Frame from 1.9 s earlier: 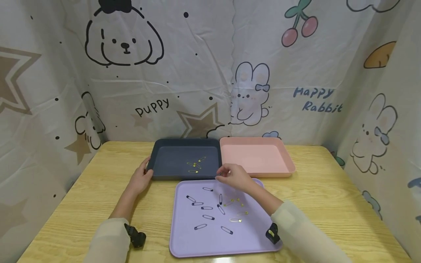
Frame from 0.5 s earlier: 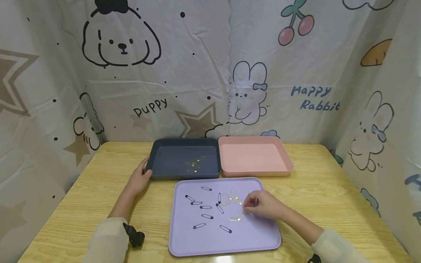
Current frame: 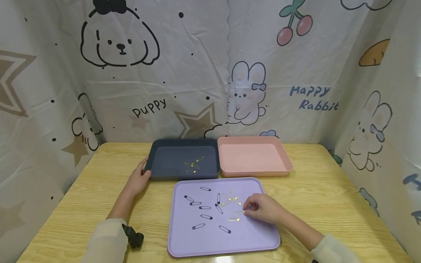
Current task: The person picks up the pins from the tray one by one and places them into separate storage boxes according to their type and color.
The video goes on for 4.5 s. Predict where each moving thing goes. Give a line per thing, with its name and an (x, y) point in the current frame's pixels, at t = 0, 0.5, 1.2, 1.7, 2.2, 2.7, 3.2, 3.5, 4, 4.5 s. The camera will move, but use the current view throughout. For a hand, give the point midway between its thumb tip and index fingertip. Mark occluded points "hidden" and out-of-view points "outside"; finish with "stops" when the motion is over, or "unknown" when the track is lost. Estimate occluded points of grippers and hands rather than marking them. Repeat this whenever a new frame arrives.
gold safety pin: (239, 212) (239, 214) (243, 202) (239, 188) (227, 173) (211, 163) (195, 161) (189, 161) (183, 163) (180, 165)
right hand: (244, 210) (244, 211) (248, 198) (244, 184) (232, 173) (215, 164) (200, 162) (195, 162) (188, 164) (185, 166)

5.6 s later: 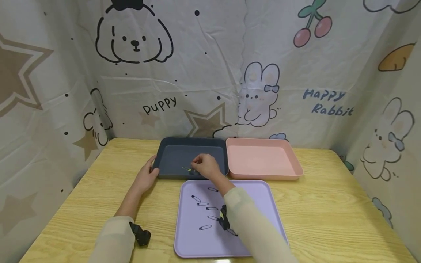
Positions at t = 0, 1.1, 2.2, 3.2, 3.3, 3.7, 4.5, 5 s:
gold safety pin: (242, 223) (242, 223) (242, 223) (242, 223) (242, 223) (241, 223) (240, 222) (238, 197)
right hand: (193, 163) (205, 166) (225, 185) (247, 221) (247, 222) (246, 222) (247, 219) (244, 194)

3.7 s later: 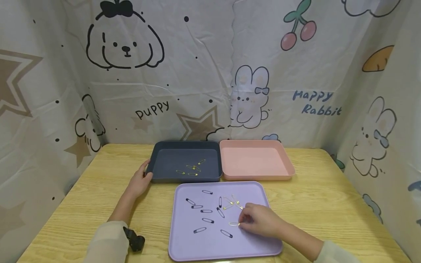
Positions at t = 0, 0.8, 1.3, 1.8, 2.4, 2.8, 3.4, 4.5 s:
gold safety pin: (235, 224) (234, 223) (231, 198) (224, 169) (212, 160) (210, 160) (204, 163) (205, 167)
right hand: (239, 223) (241, 220) (237, 195) (230, 170) (218, 161) (215, 161) (209, 163) (219, 161)

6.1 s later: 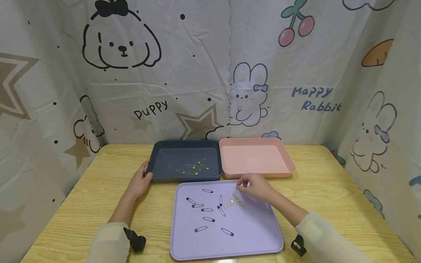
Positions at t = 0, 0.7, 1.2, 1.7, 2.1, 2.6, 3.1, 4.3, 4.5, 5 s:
gold safety pin: (240, 205) (240, 205) (239, 204) (238, 204) (238, 198) (234, 178) (222, 165) (210, 153) (212, 163) (212, 163)
right hand: (236, 186) (241, 203) (242, 204) (243, 204) (243, 197) (238, 181) (227, 166) (213, 154) (214, 153) (217, 153)

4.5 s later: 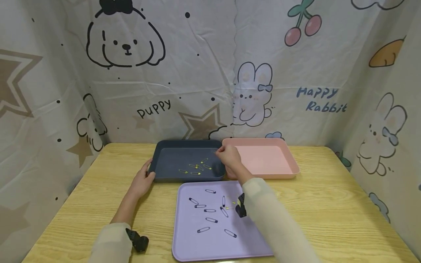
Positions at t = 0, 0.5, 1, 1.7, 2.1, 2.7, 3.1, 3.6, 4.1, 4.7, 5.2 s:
gold safety pin: (239, 198) (239, 198) (239, 198) (239, 198) (239, 198) (239, 198) (239, 198) (239, 198) (237, 197) (235, 189) (226, 174)
right hand: (217, 153) (220, 154) (227, 158) (232, 168) (235, 175) (239, 186) (242, 196) (241, 199) (242, 197) (239, 188) (230, 175)

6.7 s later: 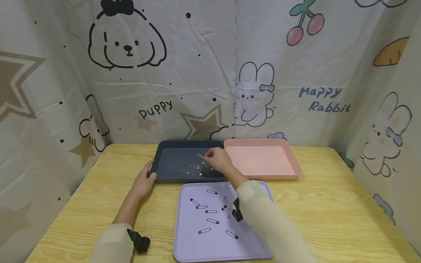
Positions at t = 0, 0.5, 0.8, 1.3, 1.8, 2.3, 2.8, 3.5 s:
right hand: (205, 158) (201, 159) (200, 157) (207, 156) (213, 159) (220, 167) (226, 180) (237, 204)

